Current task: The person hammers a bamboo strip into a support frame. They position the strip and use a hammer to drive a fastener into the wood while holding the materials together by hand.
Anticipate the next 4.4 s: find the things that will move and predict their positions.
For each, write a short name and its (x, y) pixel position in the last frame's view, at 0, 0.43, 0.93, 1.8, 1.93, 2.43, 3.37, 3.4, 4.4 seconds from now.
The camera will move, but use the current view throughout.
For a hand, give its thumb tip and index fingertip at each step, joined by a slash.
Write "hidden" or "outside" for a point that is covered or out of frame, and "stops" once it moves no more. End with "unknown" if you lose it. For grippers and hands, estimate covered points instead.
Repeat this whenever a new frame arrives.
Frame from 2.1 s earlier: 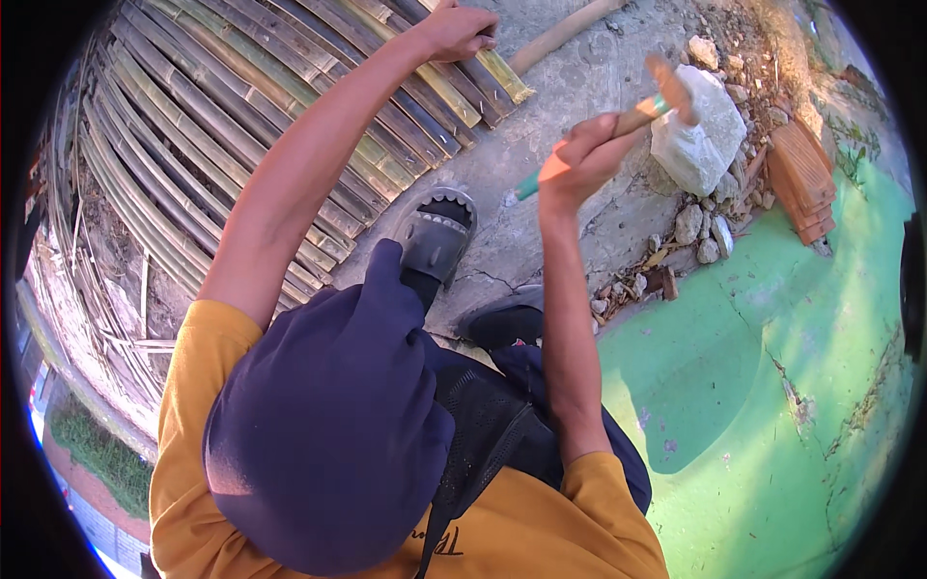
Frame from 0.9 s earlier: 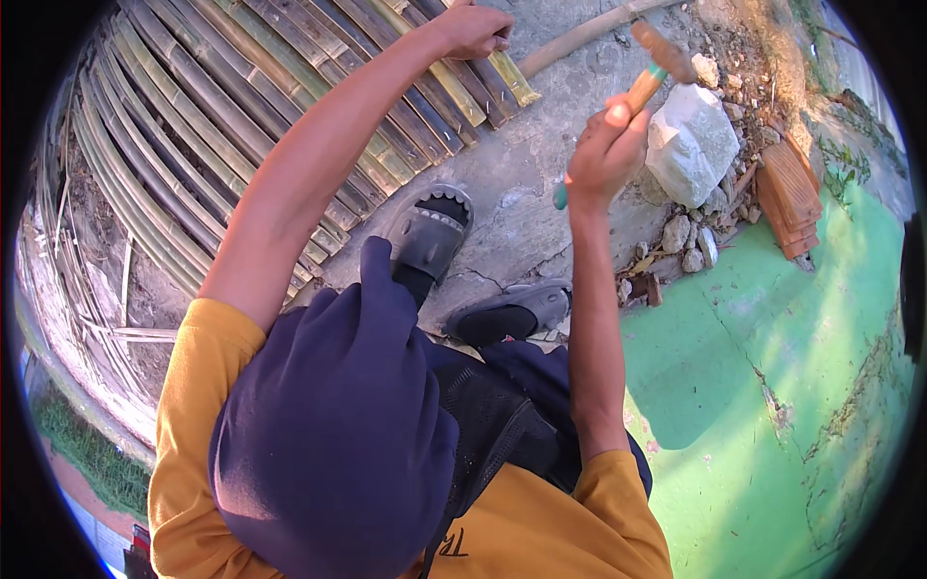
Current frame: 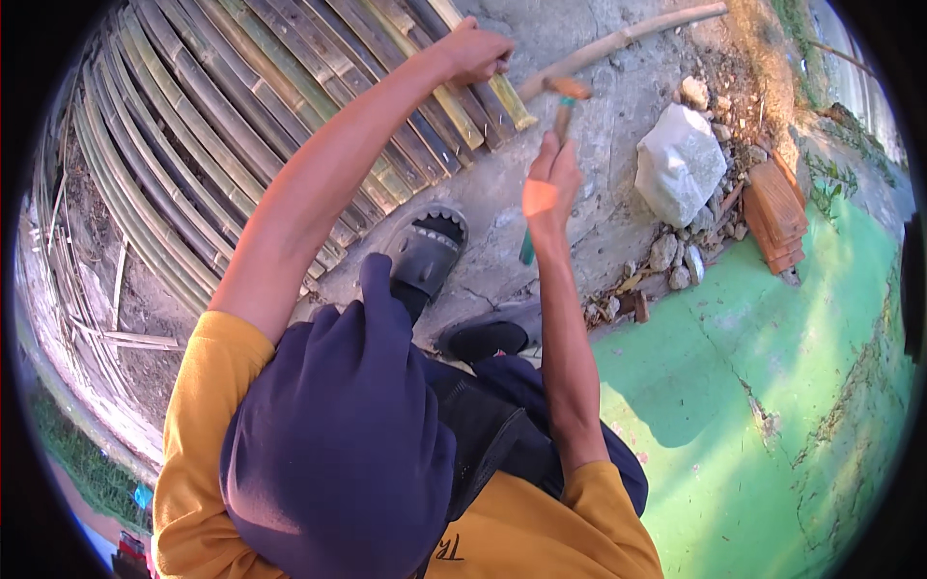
hammer with green-trimmed wooden handle: (559, 133) (573, 156) (576, 189) (534, 144) (543, 138) (677, 185) (646, 193) (646, 194) hidden
pale yellow bamboo strip: (475, 55) (463, 20) outside outside outside outside stops
left hand: (499, 65)/(493, 58) (505, 63)/(501, 55) (514, 112)/(518, 103) (492, 60)/(496, 49) (486, 64)/(498, 46) (379, 232)/(382, 187) (224, 297)/(229, 315) (222, 300)/(227, 317) (291, 218)/(239, 201)
right hand: (546, 135)/(547, 140) (551, 154)/(548, 162) (559, 181)/(558, 190) (531, 144)/(536, 151) (535, 137)/(537, 146) (677, 194)/(687, 198) (645, 201)/(653, 199) (646, 201)/(654, 199) (667, 241)/(675, 242)

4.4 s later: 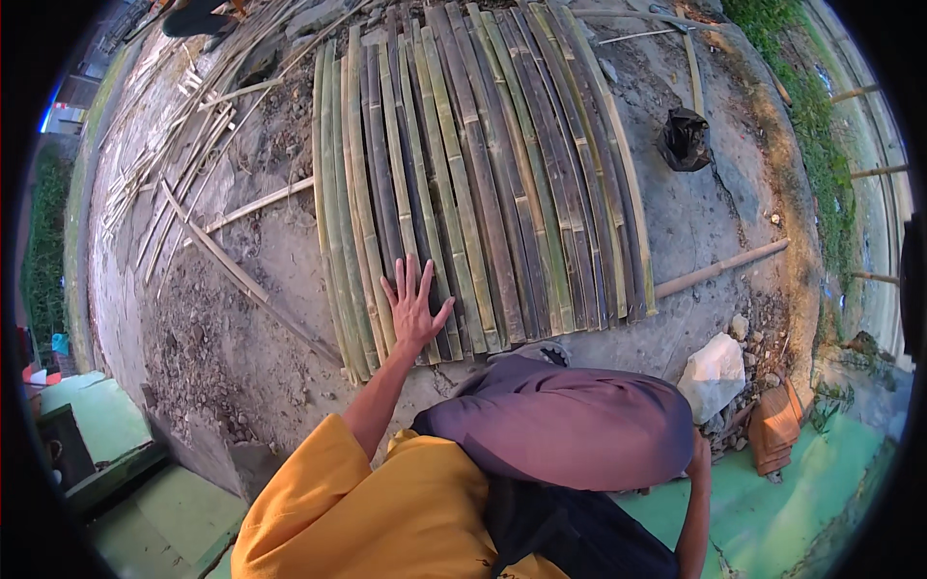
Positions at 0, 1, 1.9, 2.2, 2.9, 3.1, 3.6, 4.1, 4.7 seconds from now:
hammer with green-trimmed wooden handle: hidden (655, 472) (635, 476) (626, 494) (668, 468) (669, 467) (675, 458) (741, 391) (706, 379)
left hand: (450, 298)/(427, 259) (526, 176)/(527, 139) (512, 144)/(509, 111) (518, 141)/(515, 109) (411, 169)/(403, 137) (408, 171)/(401, 138) (410, 161)/(399, 132) (427, 136)/(415, 108) (521, 156)/(537, 123)
right hand: (682, 431)/(688, 434) (650, 477)/(658, 474) (630, 481)/(632, 487) (623, 495)/(626, 502) (666, 468)/(665, 476) (665, 470)/(661, 478) (670, 454)/(658, 460) (737, 393)/(725, 401) (704, 381)/(699, 390)

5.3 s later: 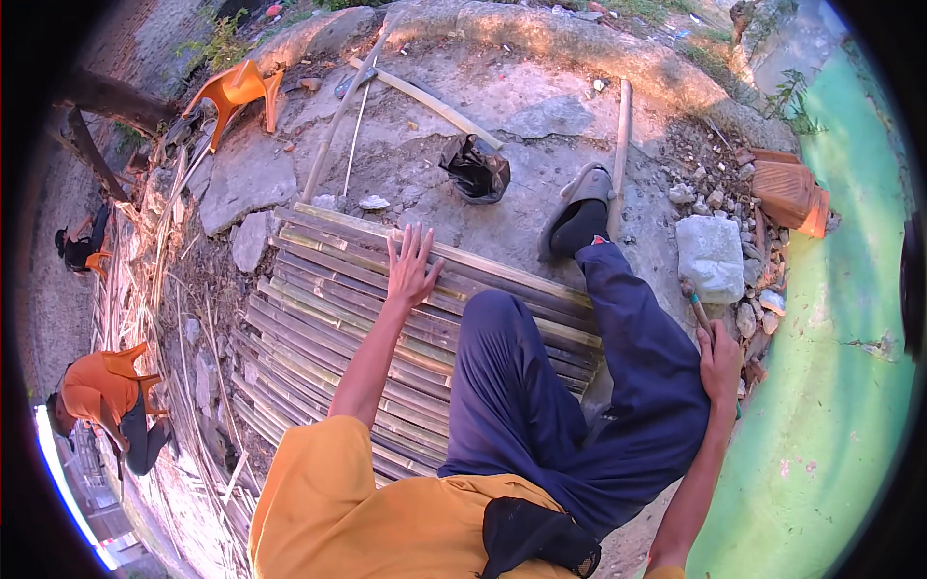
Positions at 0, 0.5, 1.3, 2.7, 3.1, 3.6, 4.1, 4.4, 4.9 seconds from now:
left hand: (442, 261)/(430, 227) (446, 252)/(428, 232) (429, 278)/(421, 264) (449, 289)/(427, 252) (447, 266)/(429, 242) (452, 248)/(440, 235) (458, 252)/(445, 227) (472, 277)/(458, 238) (441, 336)/(419, 305)

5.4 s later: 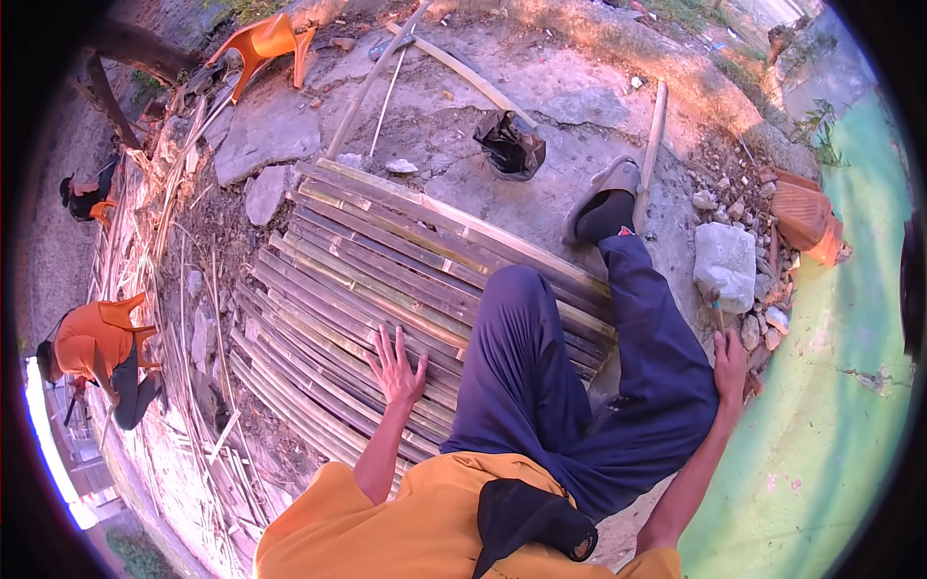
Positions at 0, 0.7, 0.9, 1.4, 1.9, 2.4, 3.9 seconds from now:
hammer with green-trimmed wooden handle: (720, 320) (721, 321) (723, 323) (719, 320) (720, 323) (705, 325) (700, 328)
left hand: (425, 353)/(397, 325) (341, 393)/(316, 401) (347, 390)/(321, 397) (362, 349)/(332, 349) (397, 271)/(367, 257) (453, 256)/(423, 231) (490, 280)/(477, 248)
right hand: (721, 329)/(722, 339) (719, 327)/(721, 334) (722, 329)/(724, 338) (716, 322)/(718, 330) (719, 328)/(722, 337) (706, 329)/(710, 335) (701, 334)/(704, 338)

